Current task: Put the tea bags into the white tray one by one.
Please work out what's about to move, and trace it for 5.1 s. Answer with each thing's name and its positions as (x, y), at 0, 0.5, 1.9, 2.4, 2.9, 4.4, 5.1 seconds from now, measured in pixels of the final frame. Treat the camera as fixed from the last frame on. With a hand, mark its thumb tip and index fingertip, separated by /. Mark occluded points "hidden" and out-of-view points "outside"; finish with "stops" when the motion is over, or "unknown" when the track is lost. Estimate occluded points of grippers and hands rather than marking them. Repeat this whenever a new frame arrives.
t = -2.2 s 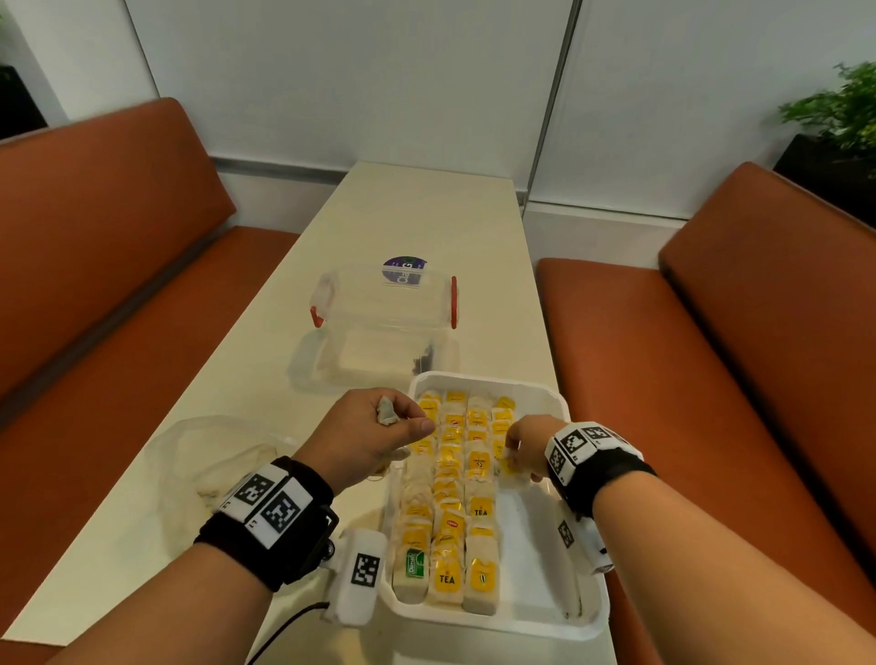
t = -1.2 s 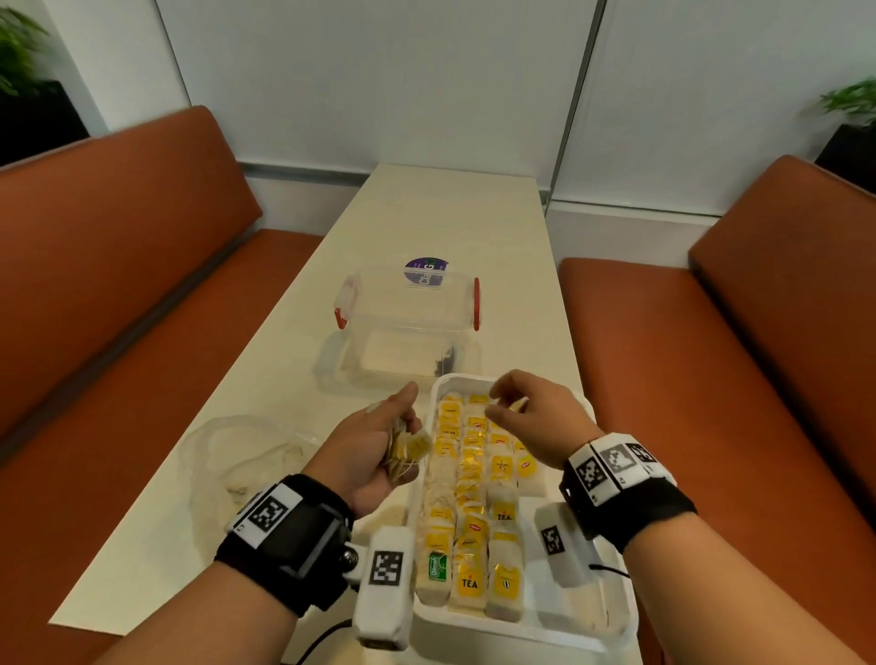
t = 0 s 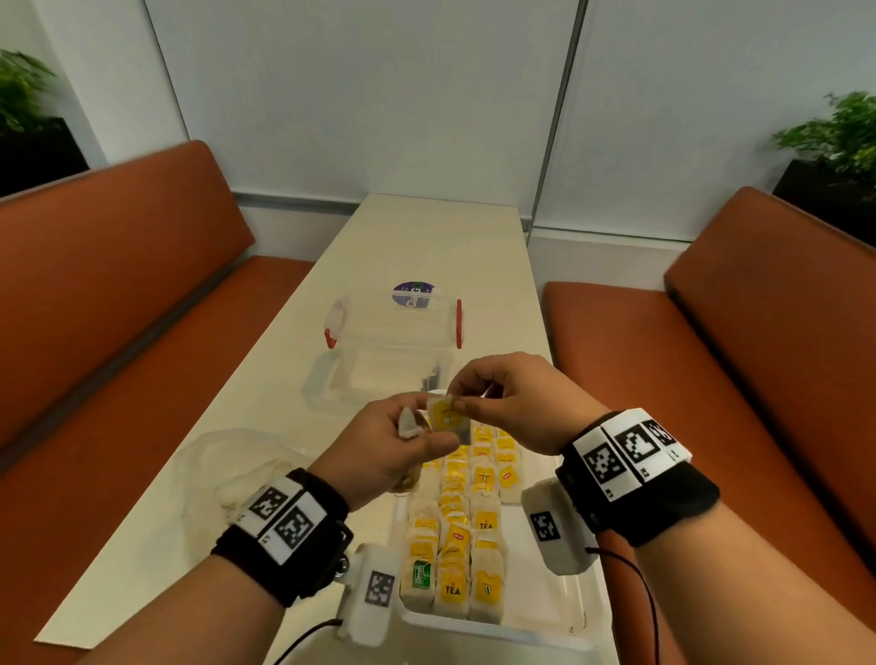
yellow-tag tea bag: (448, 418) (474, 433) hidden hidden (510, 490) stops
yellow-tag tea bag: hidden hidden (404, 484) (415, 470) (457, 432) (513, 509) (513, 510)
green-tag tea bag: hidden hidden (386, 480) (391, 479) (387, 436) (404, 461) (409, 484)
left hand: (454, 435)/(457, 416) (471, 451)/(468, 443) (386, 411)/(408, 458) (395, 427)/(428, 447) (427, 437)/(415, 428) (436, 468)/(428, 462) (392, 437)/(425, 451)
right hand: (454, 399)/(446, 397) (469, 415)/(463, 411) (421, 453)/(437, 454) (414, 452)/(422, 457) (452, 405)/(445, 404) (518, 495)/(515, 495) (418, 486)/(431, 474)

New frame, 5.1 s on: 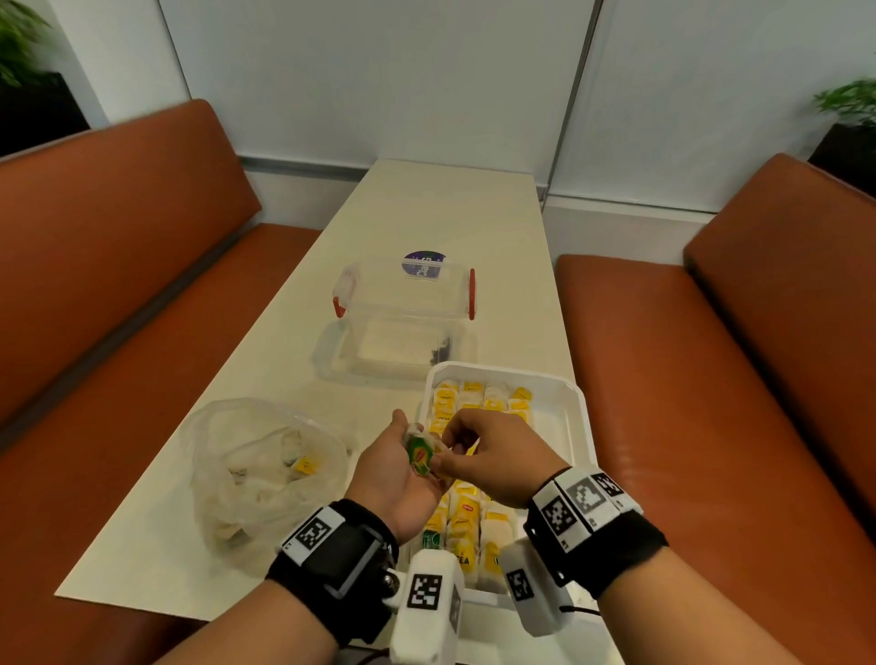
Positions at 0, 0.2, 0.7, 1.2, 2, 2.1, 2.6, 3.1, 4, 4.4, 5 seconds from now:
yellow-tag tea bag: hidden (444, 465) (485, 438) (475, 417) (529, 500) (528, 499) (527, 489) stops
green-tag tea bag: (420, 455) (421, 455) (430, 445) (441, 433) (419, 454) (417, 452) (432, 459) (450, 467) (482, 444) (524, 468) (531, 516)
left hand: (403, 408)/(437, 422) (400, 417)/(440, 423) (429, 418)/(426, 420) (489, 428)/(492, 432) (444, 459)/(431, 442) (444, 458)/(431, 441) (447, 427)/(420, 458) (426, 439)/(468, 446) (502, 463)/(505, 466) (452, 467)/(425, 445) (433, 478)/(405, 455)
right hand: (429, 457)/(442, 446) (443, 459)/(443, 445) (476, 418)/(462, 391) (469, 398)/(464, 397) (534, 494)/(526, 486) (534, 489)/(524, 486) (527, 456)/(527, 448) (449, 467)/(459, 464) (478, 438)/(474, 424) (515, 459)/(508, 448) (540, 513)/(531, 499)

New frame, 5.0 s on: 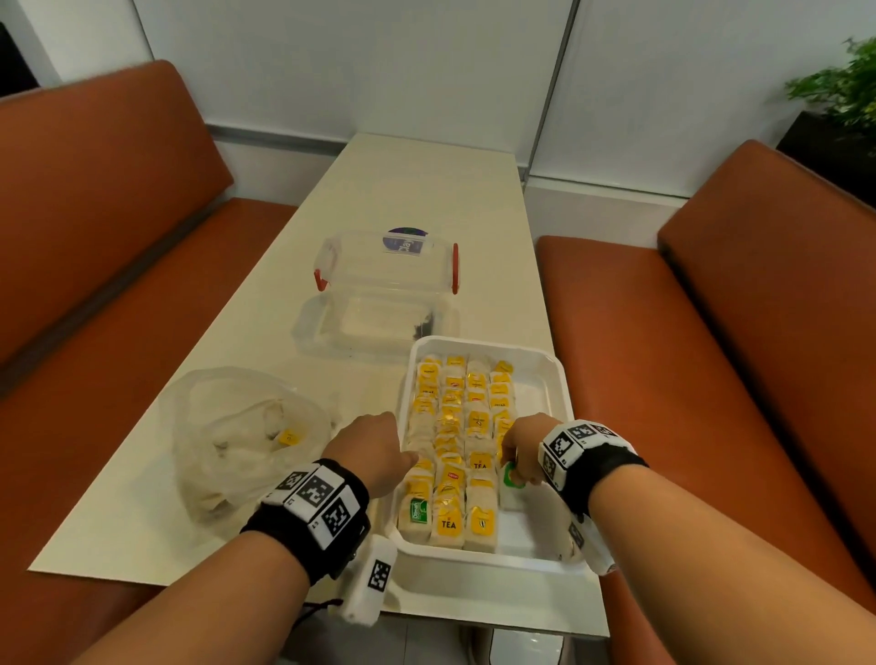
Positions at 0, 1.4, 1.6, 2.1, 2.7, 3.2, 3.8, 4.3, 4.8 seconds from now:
clear plastic bag: (249, 439) (259, 477) (242, 489) (269, 471) (267, 461) (255, 455) (244, 436) stops
plain white tea bag: hidden hidden hidden hidden hidden (255, 417) (214, 427) (286, 391) (459, 419)
left hand: (417, 446)/(389, 426) (249, 476)/(258, 417) (258, 488)/(233, 459) (284, 456)/(290, 443) (265, 439)/(264, 451) (251, 430)/(249, 418) (219, 403)/(229, 406) (283, 380)/(299, 386) (469, 423)/(456, 448)
right hand: (520, 478)/(512, 466) (271, 434)/(305, 376) (301, 440)/(300, 383) (339, 431)/(334, 376) (336, 427)/(331, 380) (329, 425)/(326, 387) (296, 429)/(308, 374) (302, 365)/(294, 364) (449, 396)/(437, 383)

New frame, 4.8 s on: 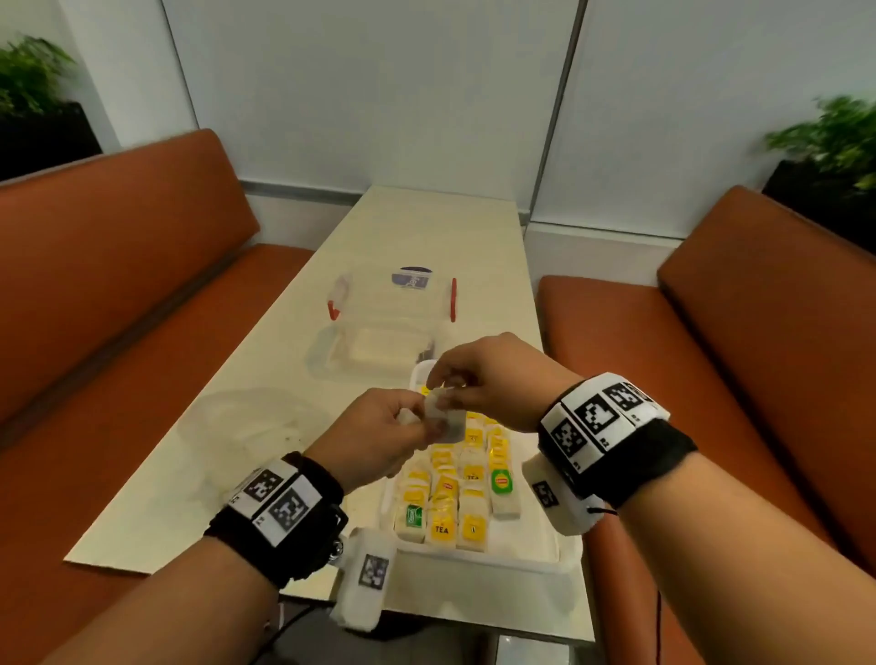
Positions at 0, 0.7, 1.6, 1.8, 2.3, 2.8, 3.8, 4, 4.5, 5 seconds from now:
plain white tea bag: (445, 418) (509, 510) (504, 511) (504, 508) hidden hidden (500, 487) stops
plain white tea bag: hidden hidden hidden hidden (415, 453) (431, 460) (511, 531) (508, 523) (502, 519) (502, 518)
yellow-tag tea bag: hidden hidden hidden hidden (410, 474) hidden hidden hidden hidden (407, 456)
left hand: (453, 421)/(440, 441) (441, 473)/(437, 462) (433, 470)/(423, 465) (434, 470)/(420, 469) (398, 402)/(437, 441) (419, 415)/(437, 448) (444, 477)/(436, 467) (442, 475)/(433, 464) (444, 475)/(435, 463) (414, 402)/(425, 447)
right hand: (436, 396)/(426, 387) (514, 502)/(505, 493) (501, 511)/(507, 471) (493, 493)/(506, 460) (421, 429)/(427, 422) (434, 436)/(430, 435) (509, 517)/(503, 506) (511, 514)/(505, 502) (504, 501)/(499, 500) (476, 456)/(480, 449)

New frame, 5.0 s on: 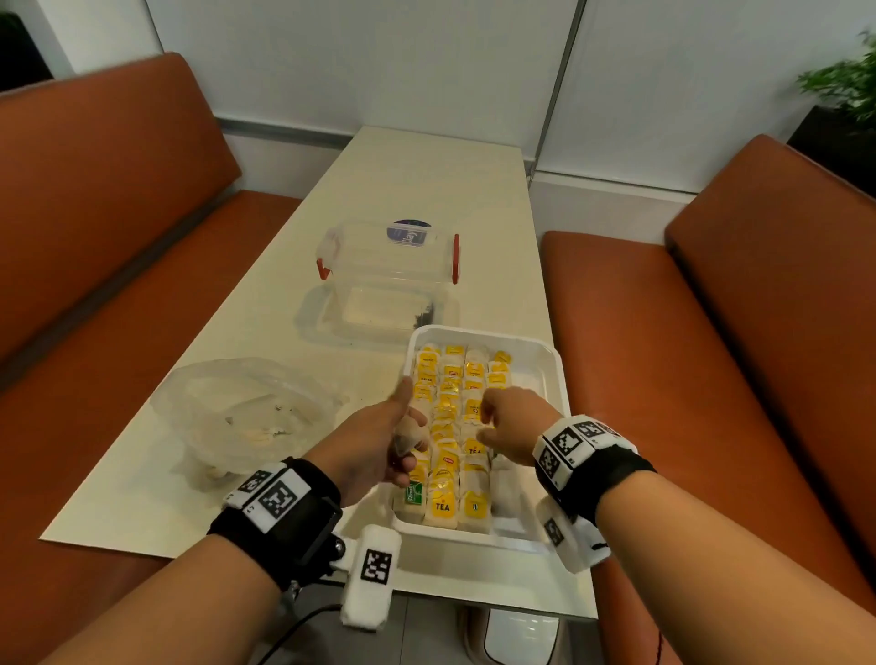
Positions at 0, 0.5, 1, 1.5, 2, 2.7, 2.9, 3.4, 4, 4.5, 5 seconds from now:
clear plastic bag: (249, 414) (249, 414) (249, 414) (249, 414) (249, 414) (249, 414) (249, 414) (249, 414) (249, 414) (242, 425) (260, 439)
yellow-tag tea bag: (407, 436) (434, 437) (453, 417) (456, 413) (489, 450) (506, 516) (504, 511) (503, 499) stops
left hand: (414, 377)/(426, 424) (422, 375)/(457, 413) (447, 401)/(452, 415) (465, 416)/(463, 402) (463, 439)/(456, 437) (416, 457)/(386, 446) (417, 456)/(387, 444) (417, 458)/(394, 439) (249, 417)/(177, 440) (206, 444)/(178, 423) (252, 433)/(269, 407)
right hand: (479, 431)/(483, 423) (434, 420)/(437, 417) (455, 407)/(450, 401) (461, 403)/(464, 402) (478, 434)/(478, 430) (504, 510)/(497, 498) (508, 502)/(502, 490) (483, 469)/(500, 447) (269, 407)/(302, 361) (312, 396)/(299, 369) (311, 404)/(289, 372)

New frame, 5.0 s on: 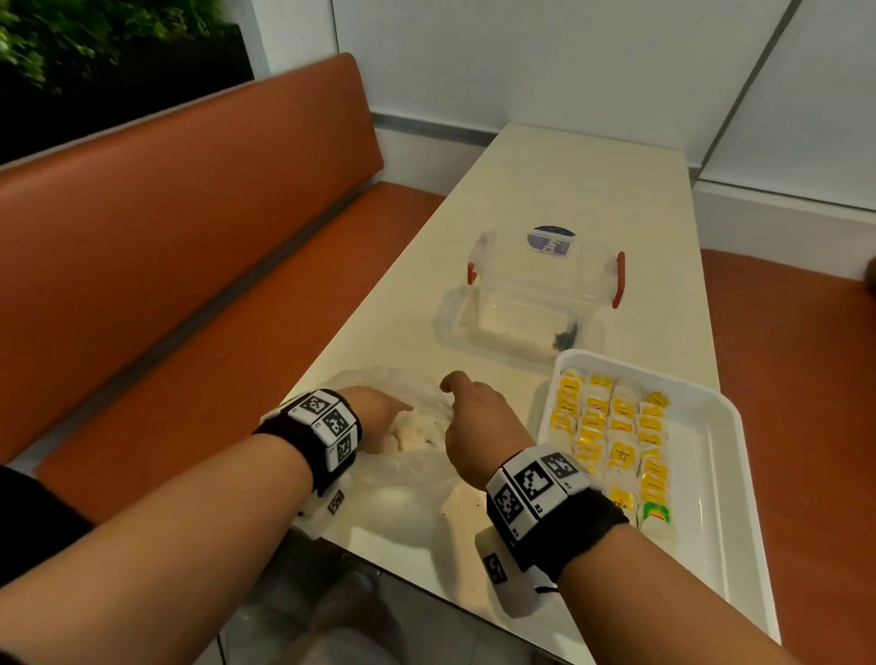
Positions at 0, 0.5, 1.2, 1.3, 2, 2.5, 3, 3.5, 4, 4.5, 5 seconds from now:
clear plastic bag: (404, 441) (401, 442) (392, 438) (393, 439) (400, 473) (396, 472) (387, 478) (386, 484) (380, 480) (369, 464) (403, 465)
yellow-tag tea bag: hidden hidden hidden hidden hidden hidden (399, 456) (396, 461) (375, 432) (362, 365) (389, 372)
left hand: (394, 432)/(408, 407) (387, 419)/(395, 414) (390, 447)/(387, 427) (380, 431)/(386, 419) (391, 449)/(399, 445) (386, 423)/(394, 433) (383, 439)/(393, 440) (394, 462)/(404, 435) (377, 414)/(381, 417) (345, 350)/(353, 348) (378, 351)/(386, 353)
right hand: (461, 421)/(441, 381) (459, 429)/(438, 389) (449, 435)/(425, 392) (449, 435)/(425, 392) (451, 437)/(434, 406) (442, 448)/(447, 439) (421, 466)/(429, 438) (419, 460)/(429, 435) (419, 466)/(430, 442) (418, 469)/(429, 444) (419, 398)/(442, 370)

